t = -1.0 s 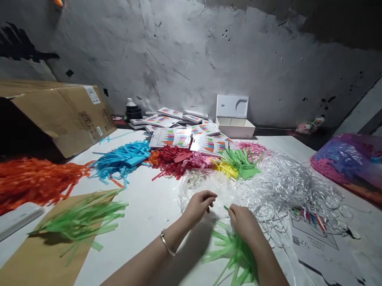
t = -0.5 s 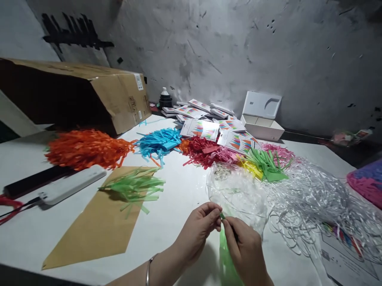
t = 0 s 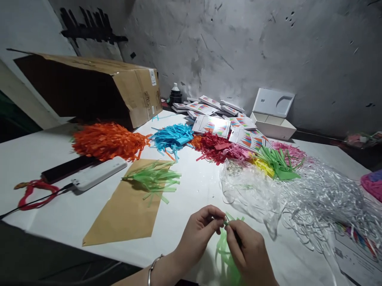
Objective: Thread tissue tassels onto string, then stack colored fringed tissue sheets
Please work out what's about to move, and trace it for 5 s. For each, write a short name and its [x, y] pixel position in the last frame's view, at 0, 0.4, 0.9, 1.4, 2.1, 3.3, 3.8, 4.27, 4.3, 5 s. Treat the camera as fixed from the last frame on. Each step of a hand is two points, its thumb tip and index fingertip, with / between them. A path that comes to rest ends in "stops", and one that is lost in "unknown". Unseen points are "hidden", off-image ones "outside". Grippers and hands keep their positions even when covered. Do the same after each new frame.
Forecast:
green tissue tassel: [227, 253] [221, 261] [209, 239] [158, 188] hidden [140, 183] stops
stack of yellow fringed tissue sheets: [263, 166] [263, 166] [263, 166] [263, 166] [268, 168] [206, 220] [194, 223] [192, 227] [192, 226] [193, 237]
left hand: [226, 220]/[224, 218] [219, 232]/[219, 227] [196, 236]/[199, 236] [136, 163]/[137, 163] [280, 162]/[281, 161] [211, 195]/[211, 202] [190, 204]/[185, 214] [185, 200]/[181, 211] [185, 200]/[181, 211] [191, 210]/[192, 220]
right hand: [228, 231]/[224, 238] [221, 238]/[216, 243] [201, 237]/[197, 236] [203, 205]/[202, 191] [268, 162]/[270, 158] [214, 203]/[206, 198] [236, 169]/[238, 167] unknown

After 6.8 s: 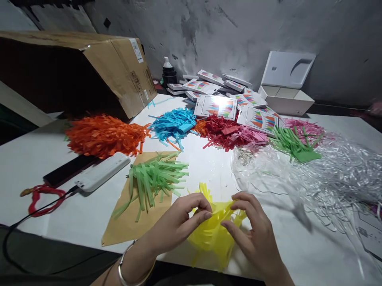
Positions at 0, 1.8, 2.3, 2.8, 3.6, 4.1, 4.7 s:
stack of yellow fringed tissue sheets: [216, 229] [294, 136] [283, 144] stops
yellow fringed tissue sheet: hidden hidden [234, 175] [247, 219] [370, 234] [222, 224] [234, 229]
right hand: [228, 219]/[231, 212] [329, 120]/[331, 119] [253, 176]/[248, 157] [278, 222]/[268, 208] outside [240, 243]/[230, 224] [254, 259]/[248, 244]

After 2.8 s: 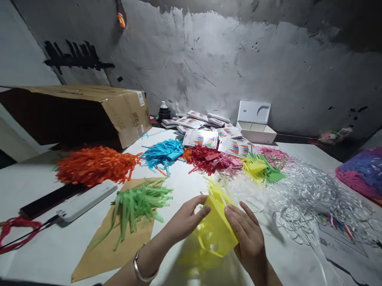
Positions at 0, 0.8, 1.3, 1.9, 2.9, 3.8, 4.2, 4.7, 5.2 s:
yellow fringed tissue sheet: [215, 226] [294, 226] [201, 248] [212, 251] [215, 256] [213, 247] [208, 242] [210, 249] [209, 245]
yellow fringed tissue sheet: hidden hidden hidden hidden hidden [209, 273] [204, 271] [204, 280] [206, 271]
left hand: [210, 207]/[211, 203] [254, 263]/[258, 258] [177, 244]/[179, 221] [199, 280]/[208, 257] [201, 268]/[206, 271] [201, 232]/[197, 241] [200, 232]/[200, 233] [199, 254]/[206, 253] [193, 238]/[192, 247]
right hand: [238, 227]/[226, 212] [324, 248]/[325, 225] [219, 268]/[209, 246] [229, 281]/[224, 263] [249, 244]/[257, 231] [228, 236]/[229, 246] [221, 250]/[213, 249] [222, 256]/[214, 256] [223, 237]/[221, 243]

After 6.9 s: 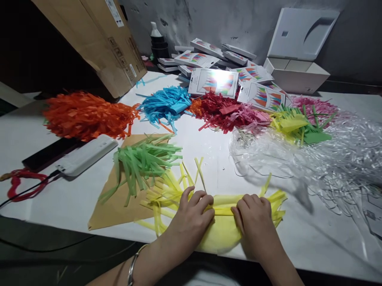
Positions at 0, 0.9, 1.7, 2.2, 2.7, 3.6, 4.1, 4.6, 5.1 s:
yellow fringed tissue sheet: [223, 210] [221, 215] [231, 195] [340, 191] outside [286, 211] [277, 195] [266, 191] [273, 194]
yellow fringed tissue sheet: [221, 236] [221, 233] [230, 217] [235, 199] [230, 188] [223, 193] stops
left hand: [212, 210]/[213, 214] [206, 210]/[208, 217] [209, 216]/[214, 211] [197, 199]/[203, 198] [228, 218]/[237, 204] [314, 197]/[288, 197] [273, 146]/[270, 154] [273, 160]/[270, 157] [269, 160]/[270, 164]
right hand: [236, 204]/[237, 214] [238, 213]/[235, 220] [260, 204]/[255, 199] outside/[377, 203] outside [289, 203]/[293, 193] [312, 176]/[296, 188] [285, 170]/[283, 178] [288, 172]/[284, 178]

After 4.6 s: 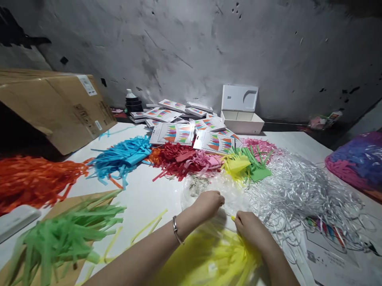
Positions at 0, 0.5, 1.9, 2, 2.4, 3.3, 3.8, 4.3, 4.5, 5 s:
yellow fringed tissue sheet: [221, 250] [224, 258] [207, 271] [205, 280] outside outside outside [153, 278] [103, 201] [96, 194]
yellow fringed tissue sheet: [179, 266] [179, 266] [179, 266] [179, 266] [179, 266] [179, 266] [179, 266] [179, 266] [159, 267] outside
left hand: [224, 209]/[223, 204] [221, 209]/[223, 214] [189, 253]/[193, 263] [183, 264]/[187, 275] outside outside outside outside outside outside
right hand: [238, 218]/[237, 228] [240, 220]/[239, 228] [203, 260]/[207, 278] [197, 271]/[197, 285] outside outside outside outside/[147, 277] outside outside

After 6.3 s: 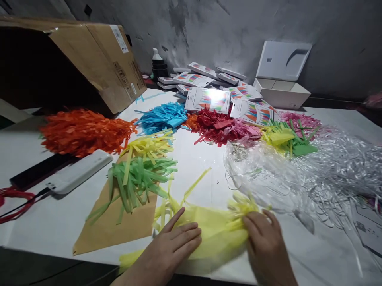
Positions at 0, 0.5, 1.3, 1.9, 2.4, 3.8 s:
yellow fringed tissue sheet: [210, 230] [214, 222] [216, 221] [216, 219] [209, 221] [208, 224]
left hand: [190, 247]/[207, 241] [202, 239]/[214, 235] [200, 212]/[200, 222] [199, 222]/[207, 216] [193, 214]/[194, 223] [191, 216]/[193, 224]
right hand: [250, 228]/[241, 220] [250, 246]/[234, 231] [233, 214]/[230, 212] [224, 231]/[216, 228] [226, 217]/[225, 226] [226, 223]/[219, 221]

